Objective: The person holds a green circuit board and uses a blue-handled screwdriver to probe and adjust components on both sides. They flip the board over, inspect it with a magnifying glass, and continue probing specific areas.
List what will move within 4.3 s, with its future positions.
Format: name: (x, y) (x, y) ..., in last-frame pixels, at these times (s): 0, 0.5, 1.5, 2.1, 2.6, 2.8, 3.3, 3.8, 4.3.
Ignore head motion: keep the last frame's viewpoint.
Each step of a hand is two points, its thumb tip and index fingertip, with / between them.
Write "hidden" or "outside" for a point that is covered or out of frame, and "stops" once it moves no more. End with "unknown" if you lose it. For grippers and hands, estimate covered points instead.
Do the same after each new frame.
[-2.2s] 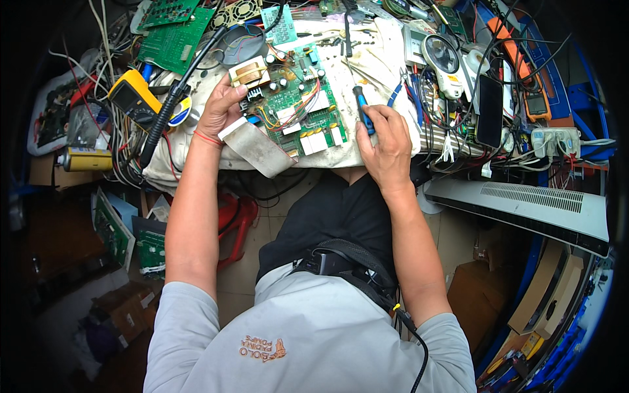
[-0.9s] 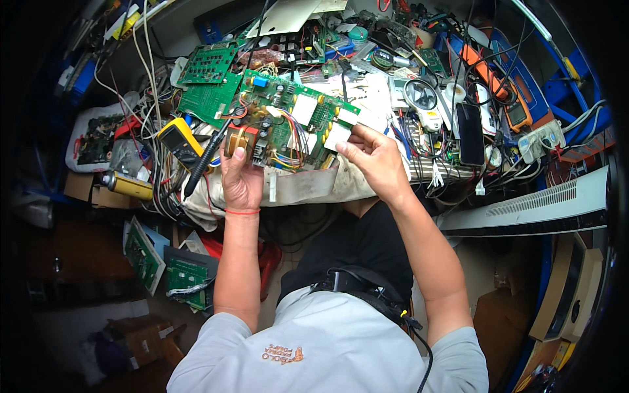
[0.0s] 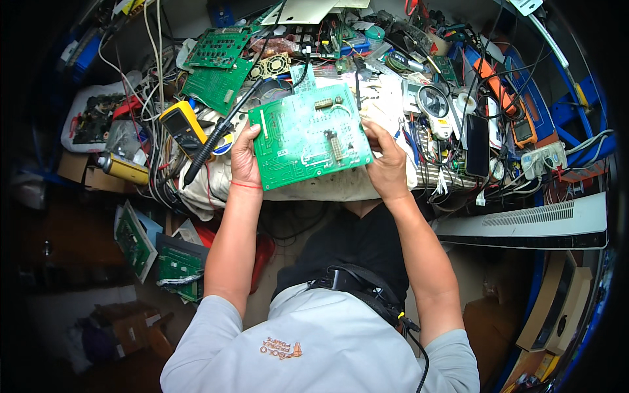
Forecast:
blue-handled screwdriver: hidden (362, 143) (362, 143) (377, 142) (392, 152) (393, 158) (382, 148) (378, 155) (373, 152)
left hand: (256, 128)/(264, 108) (266, 128)/(263, 112) (271, 128)/(265, 110) stops
right hand: (359, 146)/(364, 119) (356, 172)/(359, 148) (352, 174)/(357, 156) (383, 155)/(391, 145) (380, 154)/(390, 149) (377, 156)/(383, 156) (363, 140)/(363, 133) (354, 146)/(353, 142) (347, 147)/(348, 147)

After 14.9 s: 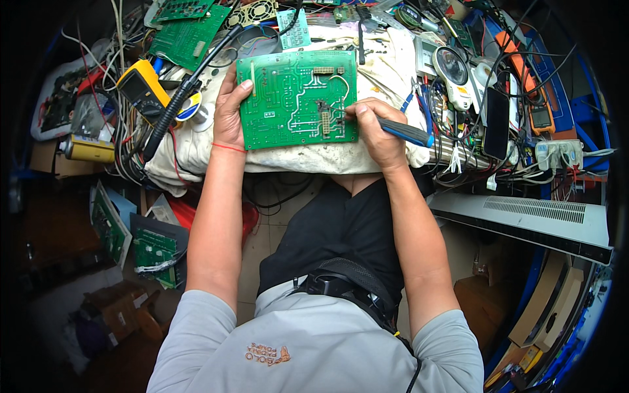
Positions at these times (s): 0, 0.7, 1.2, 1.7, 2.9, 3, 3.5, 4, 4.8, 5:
blue-handled screwdriver: (382, 124) (378, 123) (378, 125) (378, 124) (372, 124) (377, 126) (375, 126) (325, 161) (328, 153) (326, 155)
right hand: (358, 106)/(349, 111) (354, 106)/(346, 111) (353, 107)/(345, 111) (354, 107)/(346, 111) (347, 111)/(341, 113) (348, 110)/(342, 114) (342, 117)/(343, 109) (320, 150)/(321, 130) (318, 145)/(322, 126) (315, 144)/(321, 126)

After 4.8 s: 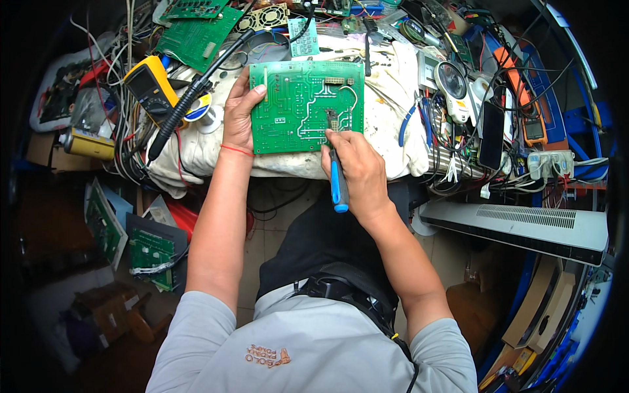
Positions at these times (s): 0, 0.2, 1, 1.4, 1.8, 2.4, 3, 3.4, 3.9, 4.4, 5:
blue-handled screwdriver: (334, 160) (332, 162) (332, 160) (330, 166) (331, 161) (330, 169) (331, 164) (329, 165) (407, 170) (406, 154) (341, 168)
right hand: (325, 152)/(330, 134) (322, 151)/(329, 134) (323, 147)/(329, 131) (321, 146)/(328, 133) (323, 147)/(329, 133) (321, 149)/(328, 135) (323, 152)/(326, 137) (323, 154)/(325, 137) (384, 150)/(389, 138) (408, 163)/(408, 150) (340, 191)/(344, 158)

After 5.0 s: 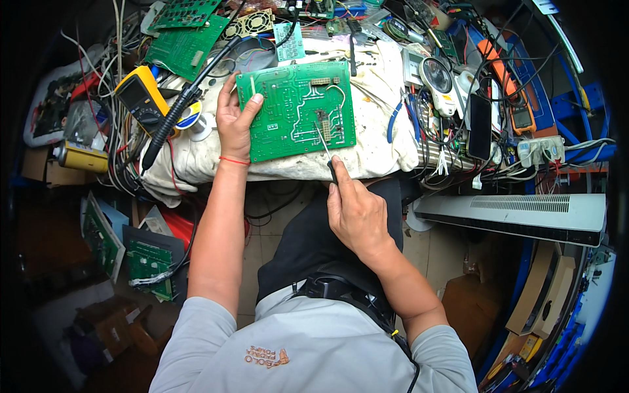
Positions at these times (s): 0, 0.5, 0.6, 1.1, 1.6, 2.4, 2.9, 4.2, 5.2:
blue-handled screwdriver: (332, 168) (338, 166) (337, 166) (336, 163) (336, 160) (338, 157) (336, 158) hidden (374, 138)
right hand: (332, 190)/(335, 157) (339, 189)/(338, 158) (338, 189)/(337, 158) (332, 187)/(340, 150) (334, 185)/(341, 149) (335, 179)/(342, 144) (336, 177)/(343, 145) (323, 141)/(330, 124) (372, 142)/(371, 128)

